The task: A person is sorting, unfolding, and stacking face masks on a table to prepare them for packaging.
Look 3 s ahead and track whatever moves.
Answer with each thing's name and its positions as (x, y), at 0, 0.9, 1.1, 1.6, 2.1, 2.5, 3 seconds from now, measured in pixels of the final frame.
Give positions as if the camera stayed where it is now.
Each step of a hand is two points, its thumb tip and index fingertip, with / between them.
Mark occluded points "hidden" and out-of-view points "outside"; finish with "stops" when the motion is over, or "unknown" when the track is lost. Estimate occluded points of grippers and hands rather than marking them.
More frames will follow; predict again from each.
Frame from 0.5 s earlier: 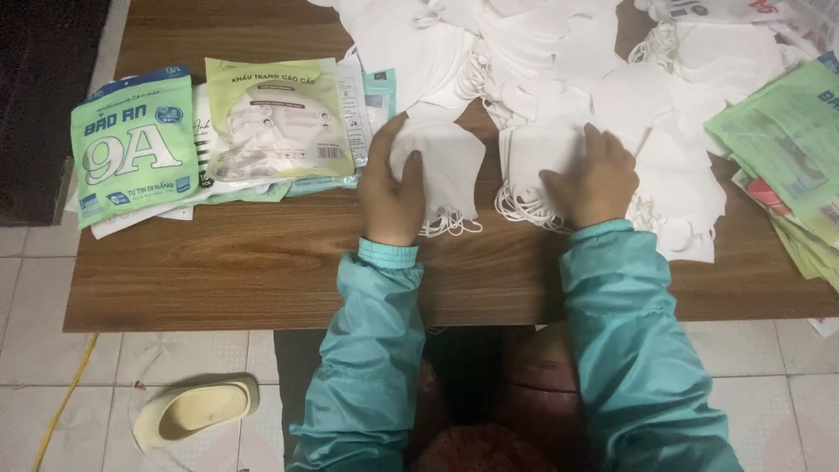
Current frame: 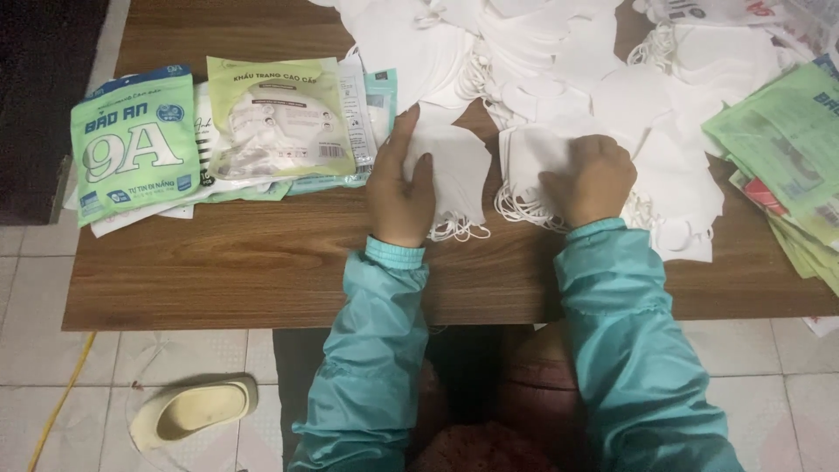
stack of white face masks: (450, 174) (460, 193) (461, 189) (457, 184) (456, 184) stops
white folded face mask: (541, 164) (473, 191) (468, 187) hidden hidden hidden hidden
white folded face mask: hidden hidden (548, 155) (548, 155) (548, 155) (543, 162) (556, 132)
left hand: (423, 152)/(415, 103) (454, 150)/(457, 152) (439, 152)/(443, 151) (432, 150)/(436, 147) (430, 149)/(434, 145) (428, 152)/(433, 139) (423, 157)/(434, 142)
right hand: (541, 175)/(576, 147) (485, 204)/(488, 180) (505, 171)/(517, 149) (546, 174)/(587, 131) (551, 179)/(590, 130) (556, 171)/(583, 129) (605, 126)/(611, 112)

